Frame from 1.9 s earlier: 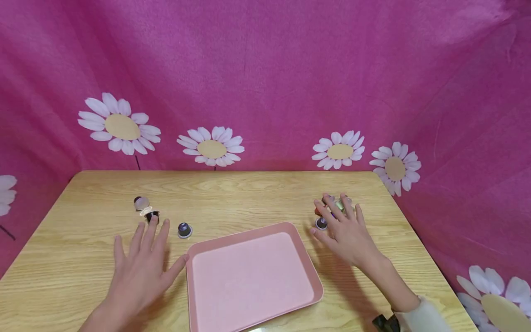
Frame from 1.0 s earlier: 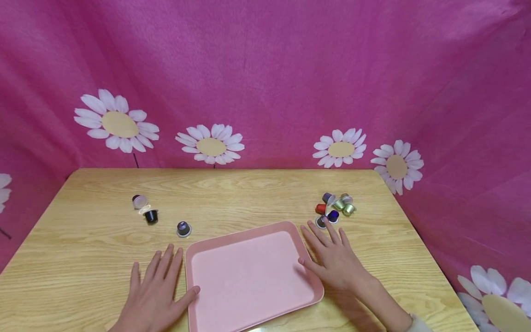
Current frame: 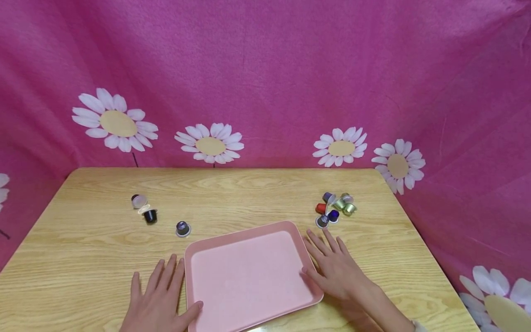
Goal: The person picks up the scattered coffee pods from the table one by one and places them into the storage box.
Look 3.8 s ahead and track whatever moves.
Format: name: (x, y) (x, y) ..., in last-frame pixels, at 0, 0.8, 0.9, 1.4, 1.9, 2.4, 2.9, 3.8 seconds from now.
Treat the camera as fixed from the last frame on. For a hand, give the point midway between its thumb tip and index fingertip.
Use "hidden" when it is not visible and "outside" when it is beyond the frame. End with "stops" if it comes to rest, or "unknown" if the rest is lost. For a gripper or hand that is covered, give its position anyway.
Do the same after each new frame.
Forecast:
pink plastic tray: (251, 277) (251, 269) (251, 265) (250, 247) (250, 237) (250, 232) (249, 228) (247, 221)
left hand: (200, 276) (198, 264) (198, 260) (199, 241) (200, 230) (201, 224) (201, 221) (201, 212)

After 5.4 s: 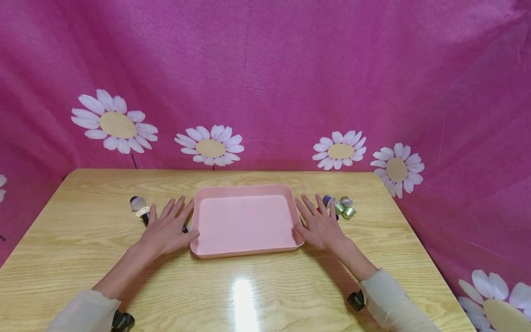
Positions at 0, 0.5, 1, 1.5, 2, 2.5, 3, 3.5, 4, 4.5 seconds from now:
left hand: (203, 212) (203, 211) (180, 209) (144, 210) (139, 205) (142, 202) (145, 197) (146, 198) (147, 197) (152, 193)

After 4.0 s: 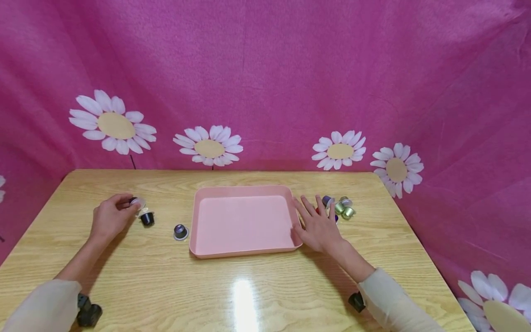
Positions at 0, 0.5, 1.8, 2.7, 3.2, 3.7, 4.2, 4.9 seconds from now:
dark coffee pod with silver foil lid: (137, 203) (143, 199) (213, 201) (238, 203) (246, 203) (253, 202) (259, 201) (263, 200)
left hand: (146, 198) (151, 194) (220, 198) (243, 201) (251, 200) (257, 199) (263, 199) (269, 198)

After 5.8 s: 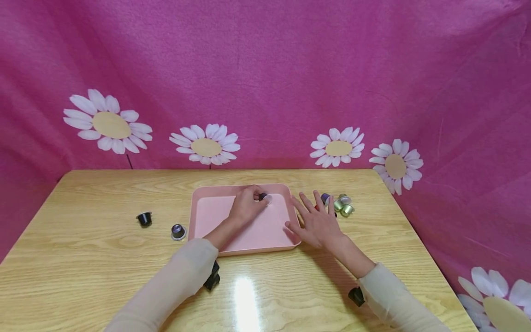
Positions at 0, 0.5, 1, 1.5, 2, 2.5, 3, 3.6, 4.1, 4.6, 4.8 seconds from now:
left hand: (270, 196) (270, 197) (270, 197) (270, 196) (268, 194) (259, 189) (229, 185) (180, 194) (161, 203) (157, 213) (156, 214)

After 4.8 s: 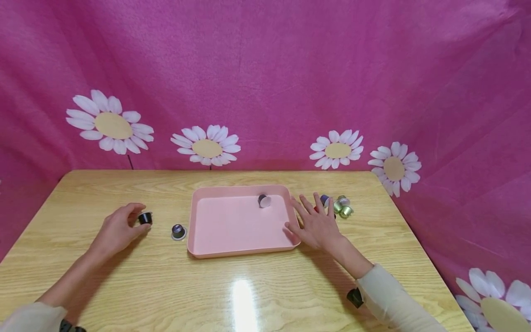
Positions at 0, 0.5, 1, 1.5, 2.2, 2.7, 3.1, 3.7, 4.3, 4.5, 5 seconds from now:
black coffee pod: (145, 219) (145, 218) (145, 216) (155, 207) (175, 200) (195, 198) (207, 197) (221, 197) (233, 197) (237, 198) (243, 199)
left hand: (157, 215) (157, 218) (158, 216) (167, 206) (187, 201) (205, 199) (216, 197) (231, 196) (242, 195) (245, 196) (251, 198)

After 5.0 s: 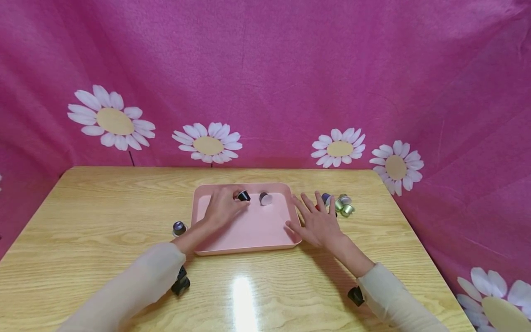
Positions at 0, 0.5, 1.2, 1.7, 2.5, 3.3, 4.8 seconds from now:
left hand: (252, 196) (255, 197) (255, 197) (257, 197) (258, 197) (256, 197) (207, 195)

